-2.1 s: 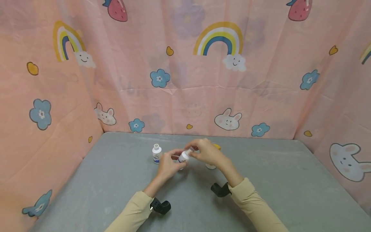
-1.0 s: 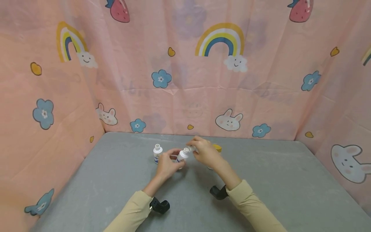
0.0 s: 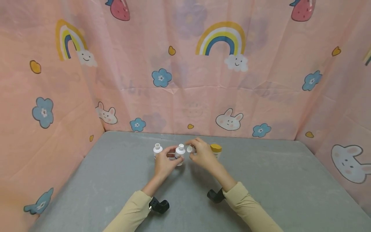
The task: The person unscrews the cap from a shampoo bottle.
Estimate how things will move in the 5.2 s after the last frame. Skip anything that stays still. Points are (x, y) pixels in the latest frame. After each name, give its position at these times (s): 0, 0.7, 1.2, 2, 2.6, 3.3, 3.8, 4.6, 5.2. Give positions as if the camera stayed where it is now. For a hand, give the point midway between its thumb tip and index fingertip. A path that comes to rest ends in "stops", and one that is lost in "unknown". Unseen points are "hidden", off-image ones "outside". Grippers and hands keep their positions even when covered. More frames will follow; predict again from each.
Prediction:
small white screw cap: (190, 150) (189, 153) (189, 155) (189, 157) (188, 158) stops
left hand: (186, 151) (186, 152) (187, 151) (186, 152) (186, 152) (185, 152) (183, 153) (186, 153) (193, 155)
right hand: (194, 149) (193, 153) (192, 153) (192, 156) (191, 157) (192, 158) (192, 157) (194, 155) (197, 150)

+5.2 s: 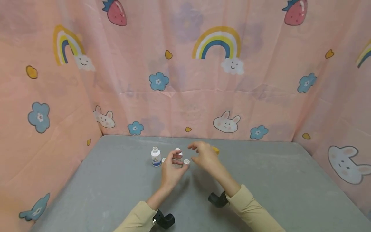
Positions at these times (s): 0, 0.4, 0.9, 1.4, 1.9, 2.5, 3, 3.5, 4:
left hand: (190, 157) (198, 156) (204, 154) (208, 153) (215, 155) (217, 158) stops
right hand: (195, 152) (200, 148) (207, 146) (211, 146) (212, 148) stops

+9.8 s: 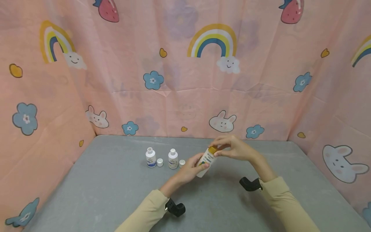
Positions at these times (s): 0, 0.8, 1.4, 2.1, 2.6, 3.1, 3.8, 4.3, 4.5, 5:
right hand: (217, 151) (214, 148) (216, 152) (215, 148) (214, 142) (213, 146) (212, 140) (211, 144) stops

